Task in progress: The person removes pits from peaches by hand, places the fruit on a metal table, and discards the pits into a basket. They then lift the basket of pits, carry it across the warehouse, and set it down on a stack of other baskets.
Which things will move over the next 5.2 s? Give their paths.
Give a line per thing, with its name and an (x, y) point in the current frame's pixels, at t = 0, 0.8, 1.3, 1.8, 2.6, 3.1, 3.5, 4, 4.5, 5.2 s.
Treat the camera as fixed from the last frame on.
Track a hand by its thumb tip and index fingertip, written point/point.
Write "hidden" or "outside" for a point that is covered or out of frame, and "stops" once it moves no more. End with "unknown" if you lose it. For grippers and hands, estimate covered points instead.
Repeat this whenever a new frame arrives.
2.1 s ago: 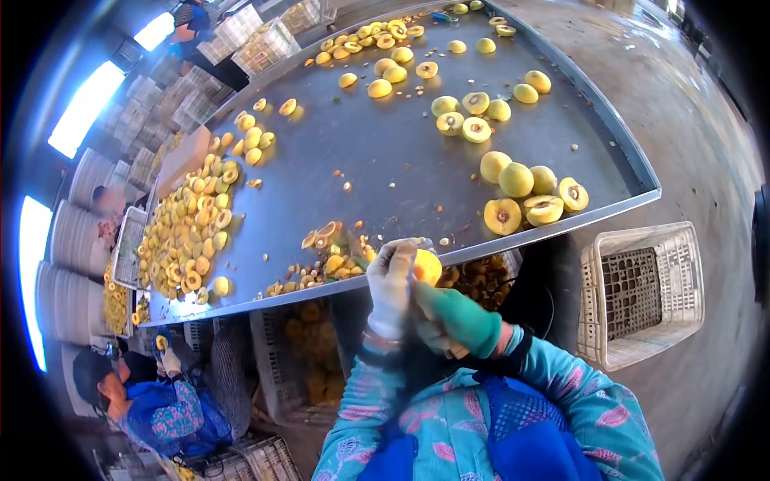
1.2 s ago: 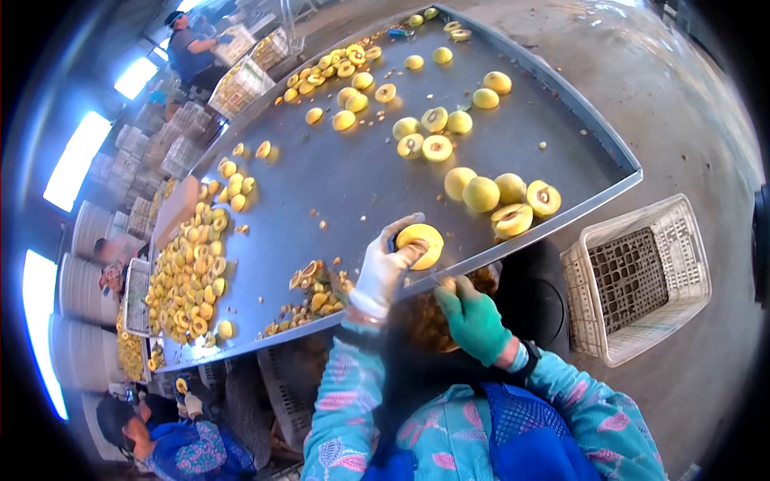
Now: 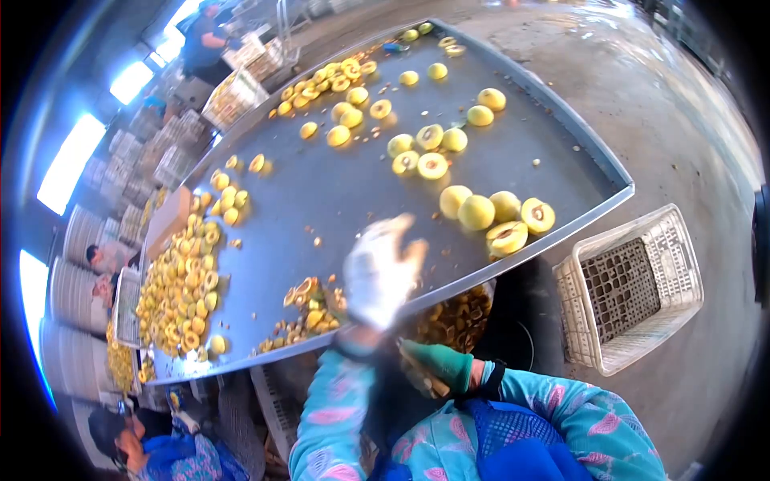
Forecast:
wooden-handled pitting knife: (415, 367) (403, 306) (389, 326) (429, 362) (413, 275) (409, 330) (406, 371) (370, 387) (447, 324) (512, 144)
yellow peach half: (476, 212) (386, 297) (394, 306) hidden hidden hidden hidden hidden hidden hidden
yellow peach half: (455, 201) (455, 201) (455, 201) (455, 201) (394, 270) (374, 307) (376, 319) (351, 347) hidden hidden
yellow peach half: (507, 238) (507, 238) (507, 238) (507, 238) (507, 238) (507, 238) (507, 238) (507, 238) (431, 263) (338, 291)
yellow peach half: (538, 215) (538, 215) (538, 215) (538, 215) (538, 215) (538, 215) (538, 215) (538, 215) (448, 269) (328, 251)
left hand: (411, 248)/(407, 228) (361, 288)/(375, 275) (378, 293)/(384, 286) (293, 341)/(277, 334) (377, 248)/(393, 237) (384, 292)/(383, 276) (384, 302)/(386, 298) (344, 324)/(363, 319) (302, 397)/(292, 398) (234, 274)/(230, 266)
right hand: (405, 341)/(409, 366) (402, 315)/(410, 319) (389, 329)/(387, 336) (410, 332)/(410, 349) (409, 281)/(425, 281) (400, 316)/(393, 329) (386, 330)/(384, 355) (363, 349)/(349, 381) (426, 294)/(430, 294) (542, 196)/(551, 192)

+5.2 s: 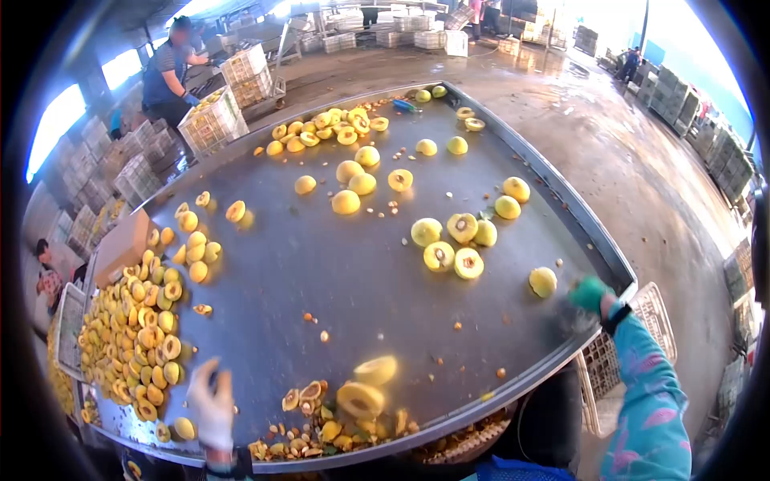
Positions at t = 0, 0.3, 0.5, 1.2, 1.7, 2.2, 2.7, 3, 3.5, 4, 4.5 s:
wooden-handled pitting knife: (552, 249) (554, 204) (514, 173) (399, 153) (432, 227) (432, 421) (450, 449) (460, 462) (473, 480) (452, 473) (408, 436)
yellow peach half: (360, 399) (344, 389) (344, 389) (344, 389) (344, 389) (344, 389) (344, 389) (344, 389) (344, 389) (344, 389) (373, 423)
yellow peach half: (375, 370) (335, 437) stops
yellow peach half: (367, 156) (367, 156) (367, 156) (373, 212) (362, 294) (409, 416) (441, 412) (454, 417) (461, 440) hidden hidden
yellow peach half: (362, 184) (362, 184) (362, 184) (371, 295) (406, 377) stops
yellow peach half: (349, 172) (349, 172) (356, 167) (352, 249) (351, 332) stops
yellow peach half: (345, 202) (345, 202) (345, 202) (340, 261) (288, 307) stops
yellow peach half: (426, 147) (426, 147) (426, 147) (407, 161) (412, 291) stops
yellow peach half: (516, 189) (516, 189) (499, 183) (492, 220) (485, 252) stops
left hand: (223, 374)/(216, 361) (312, 226)/(297, 215) (367, 160)/(359, 144) (375, 219)/(375, 196) (368, 290)/(368, 275) (406, 420)/(394, 395) (427, 424)/(420, 403) (446, 424)/(441, 408) (461, 439)/(467, 425) (313, 413)/(287, 406) (361, 422)/(349, 404)
right hand: (566, 296)/(570, 291) (544, 211)/(545, 205) (506, 173)/(510, 169) (403, 157)/(404, 151) (426, 245)/(430, 241) (434, 431)/(446, 422) (430, 451)/(425, 430) (434, 432)/(421, 425) (462, 456)/(443, 473) (439, 457)/(437, 470) (412, 447)/(419, 437)

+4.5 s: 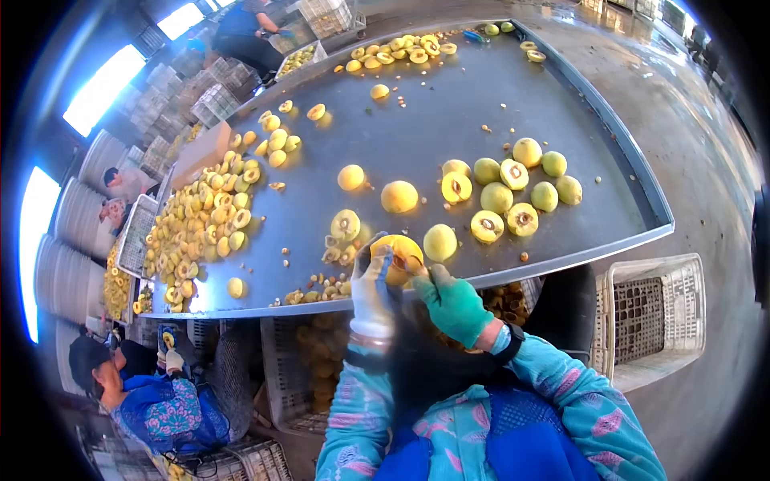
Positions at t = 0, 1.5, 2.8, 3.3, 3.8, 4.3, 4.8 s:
wooden-handled pitting knife: (420, 269) (466, 341) hidden (449, 335) (460, 337) (470, 339) (487, 276)
yellow peach half: (345, 225) (345, 225) (437, 273) (446, 277) (457, 281) (348, 313) hidden
left hand: (383, 247)/(379, 233) (330, 252)/(312, 240) (429, 257)/(428, 246) (442, 256)/(444, 255) (433, 263)/(437, 254) (329, 291)/(334, 286) (441, 232)/(451, 214)
right hand: (419, 278)/(431, 277) (460, 316)/(462, 333) (433, 287)/(425, 304) (438, 285)/(434, 312) (435, 297)/(428, 321) (459, 303)/(462, 328) (480, 280)/(478, 286)

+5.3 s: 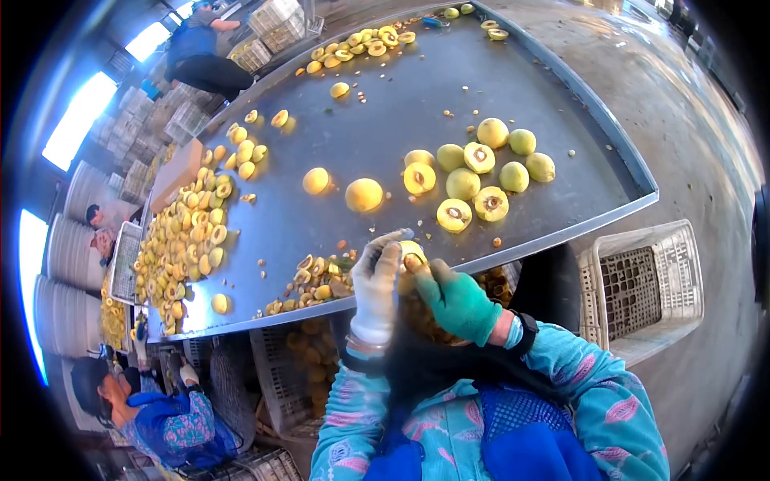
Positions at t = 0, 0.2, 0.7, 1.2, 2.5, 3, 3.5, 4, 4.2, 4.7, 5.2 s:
wooden-handled pitting knife: (421, 267) (425, 289) (435, 340) hidden (456, 343) (426, 253) (397, 267) (384, 344) (378, 336) (416, 318) (369, 247)
yellow peach half: (410, 259) (426, 263) (427, 273) (424, 271) hidden hidden hidden hidden hidden hidden hidden
yellow peach half: (363, 195) (363, 195) (363, 195) (363, 195) (363, 195) (351, 209) (375, 254) (351, 289) (348, 292) hidden hidden
yellow peach half: (316, 180) (316, 180) (316, 180) (316, 180) (316, 180) (316, 180) (316, 180) (316, 180) (316, 180) (319, 178) (354, 243)
left hand: (393, 243)/(403, 233) (418, 251)/(416, 236) (423, 257)/(425, 250) (423, 260)/(424, 252) (310, 305)/(290, 302) (337, 198)/(352, 193) (368, 248)/(364, 233) (338, 283)/(333, 266) (322, 290)/(337, 276) (326, 180)/(313, 163) (319, 227)/(348, 213)
right hand: (418, 280)/(428, 276) (425, 284)/(419, 288) (418, 288)/(418, 316) (420, 282)/(407, 312) (438, 311)/(439, 329) (426, 257)/(423, 267) (391, 275)/(404, 276) (363, 299)/(356, 330) (368, 300)/(363, 333) (404, 296)/(407, 323) (370, 254)/(385, 250)

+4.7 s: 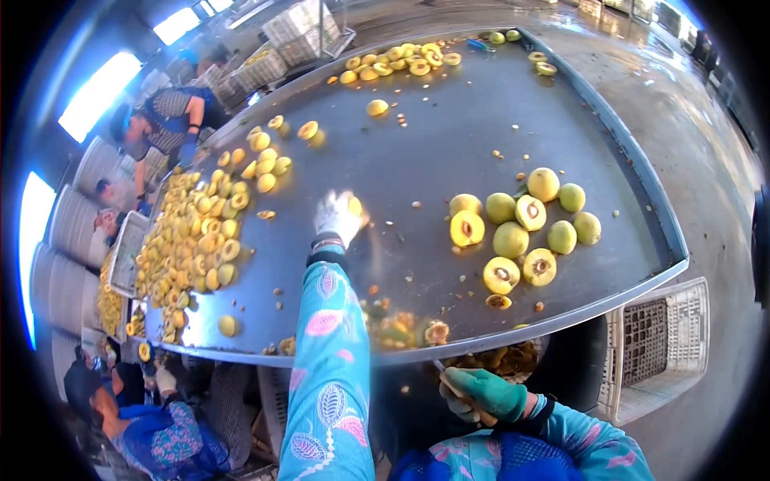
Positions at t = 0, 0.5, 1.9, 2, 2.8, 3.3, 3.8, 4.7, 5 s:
wooden-handled pitting knife: (460, 390) (420, 317) (500, 383) (511, 318) (470, 351) (449, 421) (514, 390) (496, 352) (488, 375)
yellow peach half: (351, 208) (401, 310) hidden hidden hidden hidden hidden hidden hidden
yellow peach half: (467, 227) (467, 227) (476, 227) (467, 240) (467, 340) (429, 373) hidden hidden hidden
yellow peach half: (500, 274) (500, 274) (500, 274) (500, 274) (500, 274) (500, 274) (511, 275) (481, 334) (485, 349)
left hand: (360, 213)/(346, 192) (364, 289)/(397, 272) (487, 233)/(466, 210) (475, 245)/(460, 222) (462, 327)/(472, 320) (397, 356)/(428, 351) (519, 286)/(509, 260) (466, 323)/(475, 312) (475, 333)/(477, 322)
right hand: (449, 368)/(448, 393) (423, 327)/(435, 319) (492, 349)/(483, 371) (509, 324)/(500, 328) (469, 354)/(451, 357) (441, 385)/(438, 423) (511, 356)/(501, 376) (490, 367)/(492, 359) (485, 374)/(470, 372)

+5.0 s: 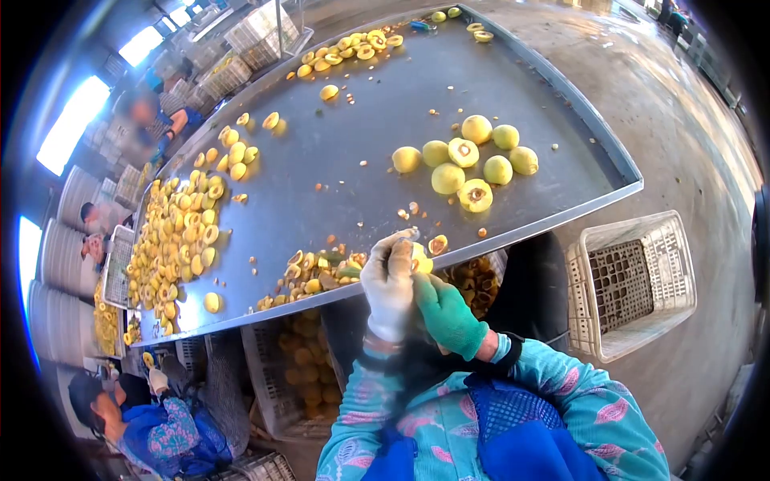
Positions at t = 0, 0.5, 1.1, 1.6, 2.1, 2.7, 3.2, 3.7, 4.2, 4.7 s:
wooden-handled pitting knife: (428, 286) (430, 326) (471, 226) (417, 255) (423, 313) (450, 212) (406, 246) (414, 313) (468, 305) (436, 239)
yellow peach half: (419, 259) (316, 328) hidden hidden hidden hidden hidden hidden hidden hidden
yellow peach half: (475, 195) (475, 195) (429, 194) (411, 240) (312, 306) hidden hidden hidden hidden hidden
yellow peach half: (407, 159) (407, 159) (407, 159) (407, 159) (407, 159) (399, 173) (400, 231) (306, 306) hidden hidden
yellow peach half: (448, 178) (448, 178) (448, 178) (448, 178) (448, 178) (448, 178) (448, 178) (448, 178) (459, 180) (426, 229)
left hand: (401, 238)/(404, 232) (309, 299)/(296, 291) (434, 202)/(425, 185) (395, 224)/(395, 217) (297, 289)/(308, 282) (394, 153)/(403, 150) (376, 215)/(391, 208) (292, 293)/(298, 289) (466, 182)/(462, 161) (410, 209)/(419, 206)
right hand: (416, 276)/(409, 283) (419, 294)/(416, 320) (469, 230)/(465, 237) (411, 263)/(413, 261) (413, 278)/(409, 309) (449, 210)/(447, 228) (405, 253)/(413, 257) (407, 280)/(405, 315) (458, 278)/(458, 298) (436, 248)/(433, 247)

